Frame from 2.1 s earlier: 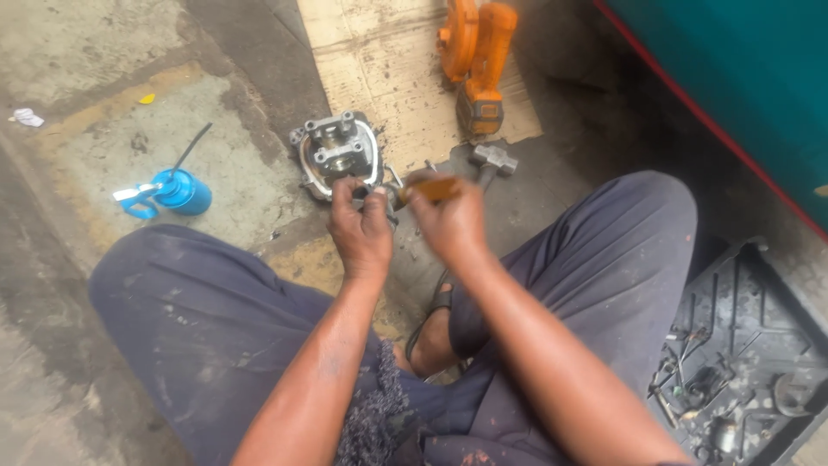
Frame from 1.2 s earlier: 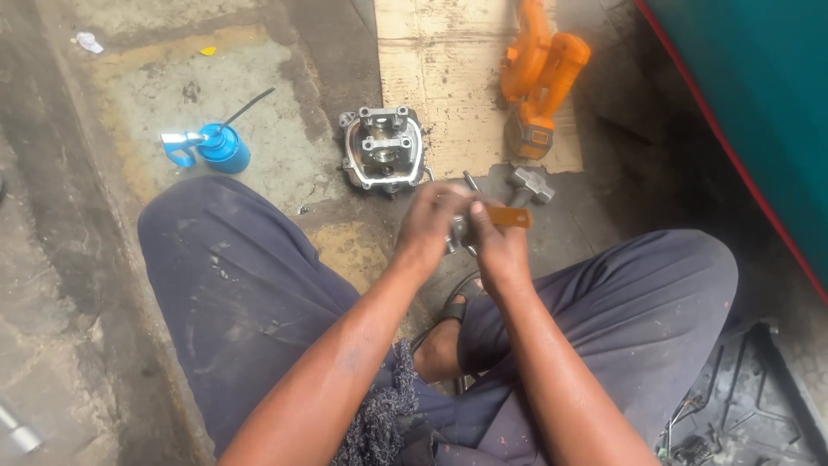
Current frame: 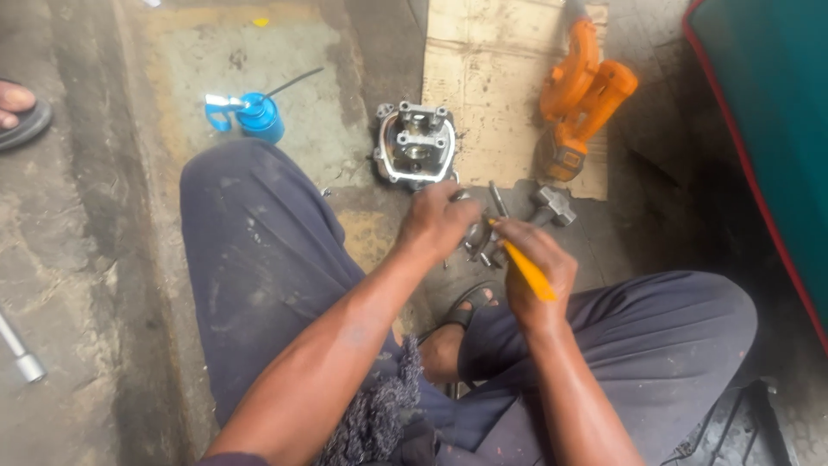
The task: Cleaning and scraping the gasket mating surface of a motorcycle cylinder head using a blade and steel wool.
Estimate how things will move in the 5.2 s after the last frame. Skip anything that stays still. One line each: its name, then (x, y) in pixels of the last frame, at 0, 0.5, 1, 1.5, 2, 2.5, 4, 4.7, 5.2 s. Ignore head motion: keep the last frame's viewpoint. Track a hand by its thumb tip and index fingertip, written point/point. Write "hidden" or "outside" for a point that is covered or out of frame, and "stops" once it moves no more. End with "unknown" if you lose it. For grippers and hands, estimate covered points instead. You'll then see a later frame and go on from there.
orange scraper blade: (524, 265) (526, 256) (561, 331) (561, 292) (552, 237) (518, 228) (520, 210) (542, 246) (546, 212)
small flanged metal engine part: (472, 227) (477, 239) (471, 242) (475, 251) (466, 223) (467, 211) (468, 213) (460, 193) (468, 213)
left hand: (475, 207)/(468, 215) (471, 211)/(462, 214) (468, 214)/(465, 227) (477, 225)/(468, 225) (466, 200)/(450, 184) (478, 219)/(457, 194) (481, 237)/(462, 197) (476, 210)/(450, 179) (484, 237)/(465, 197)
right hand: (511, 249)/(500, 229) (513, 242)/(504, 228) (532, 279)/(533, 273) (545, 268)/(542, 251) (521, 235)/(524, 221) (495, 222)/(500, 210) (506, 210)/(513, 198) (520, 235)/(521, 224) (519, 208)/(520, 196)

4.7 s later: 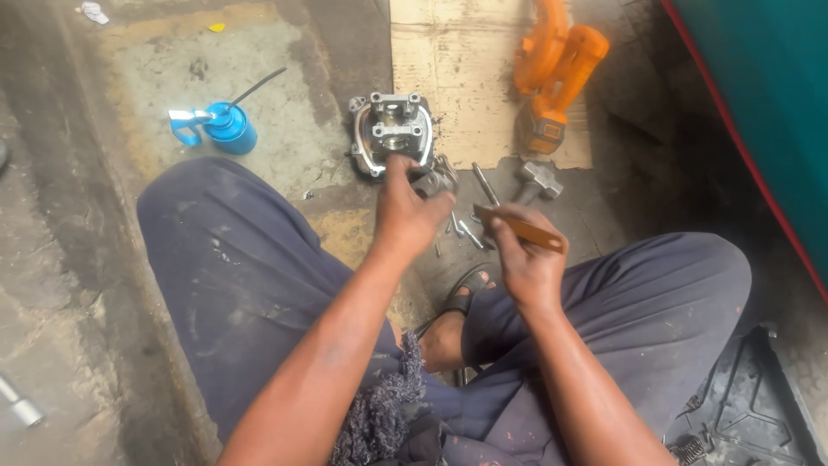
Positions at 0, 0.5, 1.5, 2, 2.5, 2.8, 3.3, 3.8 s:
orange scraper blade: (520, 228) (521, 193) (511, 210) (512, 202) (510, 214) (504, 225) (483, 247) (489, 236)
small flanged metal engine part: (433, 183) (443, 201) (441, 210) (441, 210) (437, 205) (433, 201) (440, 205) (441, 207)
left hand: (452, 198)/(423, 169) (462, 225)/(439, 186) (460, 233)/(441, 190) (458, 234)/(441, 195) (453, 227)/(437, 191) (450, 213)/(432, 187) (453, 206)/(433, 185) (455, 209)/(437, 194)
right hand: (497, 219)/(497, 207) (494, 192)/(494, 179) (487, 205)/(484, 199) (485, 204)/(484, 194) (484, 212)/(482, 200) (487, 216)/(487, 197) (477, 233)/(479, 211) (481, 225)/(483, 204)

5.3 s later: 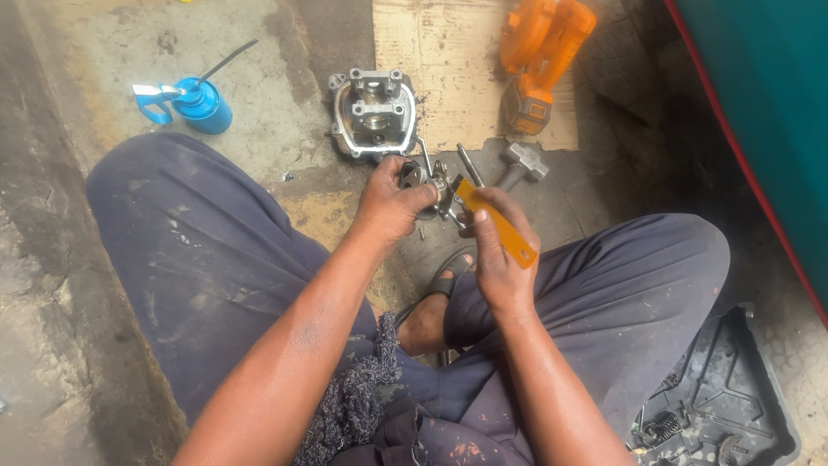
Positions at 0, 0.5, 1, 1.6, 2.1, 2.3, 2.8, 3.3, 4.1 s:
orange scraper blade: (495, 223) (478, 223) (478, 219) (475, 214) (484, 197) (488, 184) (490, 184) (481, 192) (482, 199)
left hand: (436, 189)/(423, 168) (433, 185)/(419, 161) (434, 185)/(419, 163) (433, 203)/(415, 171) (435, 210)/(423, 172) (439, 212)/(424, 170) (440, 210)/(426, 171) (438, 211)/(426, 172) (433, 189)/(409, 162)
right hand: (479, 212)/(480, 192) (461, 213)/(467, 188) (459, 209)/(459, 186) (461, 204)/(459, 185) (466, 199)/(459, 182) (470, 188)/(466, 172) (472, 186)/(469, 171) (470, 189)/(468, 174) (468, 196)/(467, 181)

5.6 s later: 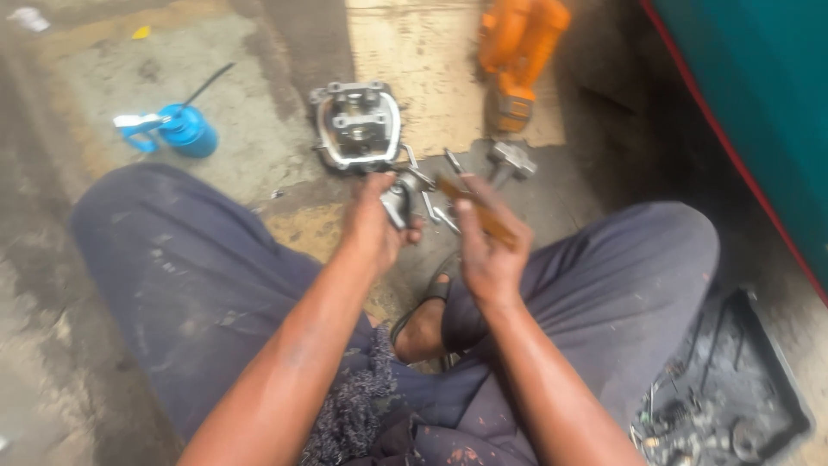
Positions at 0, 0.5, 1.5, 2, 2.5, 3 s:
small flanged metal engine part: (401, 201) (409, 202) (418, 207) stops
left hand: (389, 174)/(395, 179) (394, 176)/(403, 181) (411, 186)/(407, 183) stops

